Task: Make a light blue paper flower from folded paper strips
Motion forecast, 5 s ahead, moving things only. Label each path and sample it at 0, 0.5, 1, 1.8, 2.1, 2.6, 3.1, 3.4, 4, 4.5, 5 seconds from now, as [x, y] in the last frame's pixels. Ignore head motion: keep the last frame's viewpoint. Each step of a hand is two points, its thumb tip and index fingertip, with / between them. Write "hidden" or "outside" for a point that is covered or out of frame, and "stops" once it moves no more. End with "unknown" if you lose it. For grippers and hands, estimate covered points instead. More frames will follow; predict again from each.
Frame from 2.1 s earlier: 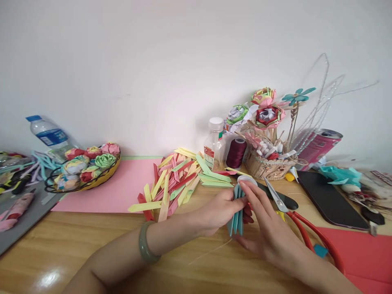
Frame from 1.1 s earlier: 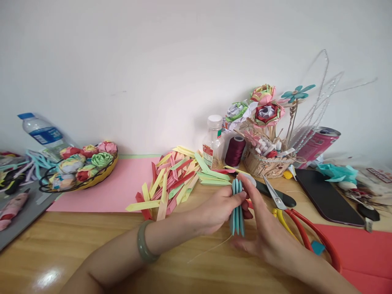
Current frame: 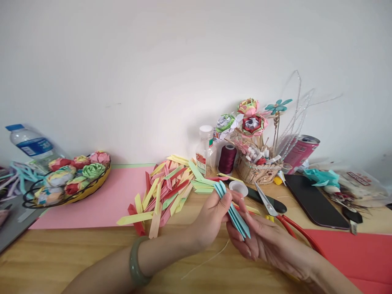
bundle of light blue folded paper strips: [233, 212] [219, 206] [216, 218] [217, 214] [217, 215] [218, 217] [214, 211] [211, 210] [213, 211] [217, 218] [230, 221]
left hand: [231, 190]/[238, 203] [222, 206]/[221, 203] [211, 218]/[217, 207] [208, 215]/[214, 209] [207, 220]/[214, 208] [209, 218]/[212, 215] [211, 207]/[212, 211] [206, 203]/[209, 194] [211, 211]/[213, 211] [219, 218]/[218, 216] [227, 223]/[224, 223]
right hand: [241, 210]/[233, 227] [237, 214]/[230, 217] [232, 222]/[219, 215] [233, 221]/[218, 207] [235, 222]/[218, 207] [238, 205]/[228, 200] [225, 215]/[214, 204] [225, 215]/[215, 206] [224, 215]/[214, 210] [228, 215]/[218, 215] [230, 217]/[227, 217]

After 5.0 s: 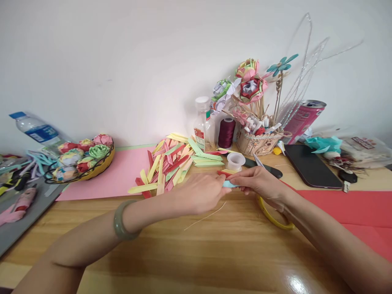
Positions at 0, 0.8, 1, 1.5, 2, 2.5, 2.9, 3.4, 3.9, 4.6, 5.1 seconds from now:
bundle of light blue folded paper strips: [227, 185] [207, 177] [199, 172] [201, 175] [199, 175] [215, 177] [214, 178] [220, 177] [238, 199] [238, 187] [227, 178]
thin gold wire: [207, 216] [207, 216] [207, 216] [208, 217] hidden hidden hidden hidden [231, 183] [230, 180] hidden
left hand: [225, 186]/[222, 188] [207, 183]/[203, 191] [201, 174]/[199, 184] [207, 173]/[203, 182] [205, 172]/[204, 182] [219, 177]/[217, 189] [215, 172]/[216, 185] [219, 169]/[217, 182] [241, 196]/[230, 195] [237, 185]/[230, 187] [226, 168]/[224, 177]
right hand: [227, 181]/[225, 182] [224, 180]/[222, 189] [216, 213]/[211, 214] [225, 200]/[224, 206] [220, 202]/[222, 209] [217, 157]/[220, 157] [218, 184]/[220, 186] [229, 189]/[229, 197] [235, 183]/[241, 191] [236, 167]/[237, 174] [233, 176]/[232, 177]

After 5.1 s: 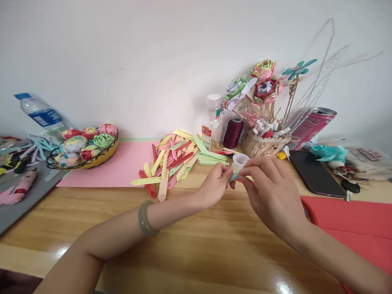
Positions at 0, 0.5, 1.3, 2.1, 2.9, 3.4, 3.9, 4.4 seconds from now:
bundle of light blue folded paper strips: [235, 177] [236, 172] [233, 178] [235, 184] [229, 185] [231, 189] [226, 192] [226, 191]
thin gold wire: hidden hidden hidden hidden [228, 186] [212, 217] stops
left hand: [234, 168]/[231, 176] [235, 166]/[232, 171] [233, 171]/[229, 177] [235, 175]/[232, 180] [231, 185]/[235, 188] [226, 194]/[224, 203] [236, 202]/[224, 205] [232, 198]/[223, 205]
right hand: [242, 175]/[240, 177] [244, 184]/[240, 187] [243, 191]/[238, 194] [236, 187]/[237, 164] [239, 188]/[242, 194] [236, 189]/[240, 197] [238, 194]/[226, 186] [233, 195]/[223, 183]

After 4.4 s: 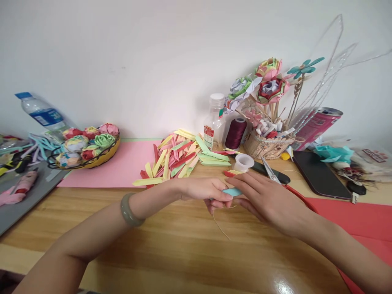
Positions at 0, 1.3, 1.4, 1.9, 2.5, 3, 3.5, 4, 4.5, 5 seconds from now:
bundle of light blue folded paper strips: [230, 193] [221, 183] [221, 184] [221, 186] [222, 186] [222, 189] [220, 197] [204, 183] [205, 179] [219, 178]
left hand: [236, 199]/[226, 207] [215, 185]/[217, 179] [214, 186]/[217, 179] [213, 188]/[217, 181] [215, 185]/[220, 185] [228, 190]/[230, 200] [239, 192]/[232, 204] [215, 179]/[210, 190] [212, 177]/[211, 186] [221, 177]/[217, 186]
right hand: [236, 196]/[226, 184] [233, 184]/[222, 178] [232, 185]/[222, 179] [236, 189]/[225, 181] [234, 188]/[223, 184] [232, 181]/[225, 186] [232, 185]/[224, 192] [225, 188]/[221, 186] [234, 183]/[235, 188] [223, 179]/[224, 186]

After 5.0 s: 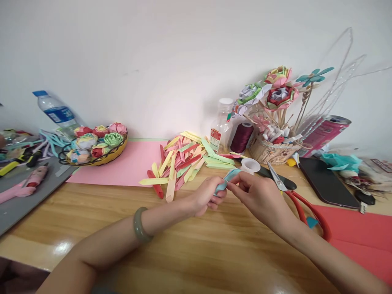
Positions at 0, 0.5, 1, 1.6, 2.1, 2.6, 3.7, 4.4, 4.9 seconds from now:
bundle of light blue folded paper strips: [225, 181] [229, 181] [237, 188] [248, 204] [241, 173] [239, 179] [244, 198] [230, 213] [226, 214]
thin gold wire: hidden hidden [236, 195] [246, 186] hidden hidden [225, 175] [221, 204] [229, 210]
left hand: [227, 180]/[224, 189] [228, 175]/[226, 183] [234, 177]/[234, 186] [247, 193]/[242, 202] [234, 173]/[232, 179] [243, 173]/[234, 177] [243, 192]/[237, 192] [232, 210]/[235, 216] [229, 210]/[227, 210]
right hand: [229, 183]/[231, 189] [233, 191]/[227, 193] [239, 201]/[237, 210] [246, 192]/[246, 203] [248, 181]/[243, 185] [245, 181]/[241, 182] [257, 198]/[242, 191] [239, 212]/[232, 213] [240, 207]/[233, 213]

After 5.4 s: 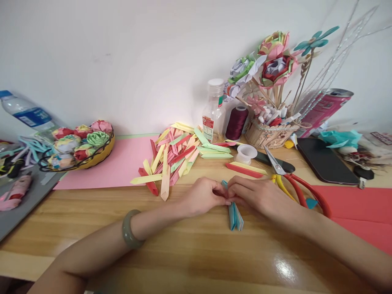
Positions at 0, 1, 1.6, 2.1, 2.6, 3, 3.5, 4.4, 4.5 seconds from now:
bundle of light blue folded paper strips: [232, 205] [229, 203] [230, 210] [230, 213] [229, 212] [228, 215] [227, 214] stops
left hand: [234, 203]/[232, 204] [232, 198]/[227, 198] [233, 203]/[225, 197] [227, 206]/[226, 204] [228, 208]/[225, 214] [224, 214]/[221, 223] [220, 226]/[215, 229] [217, 231]/[210, 230] unknown

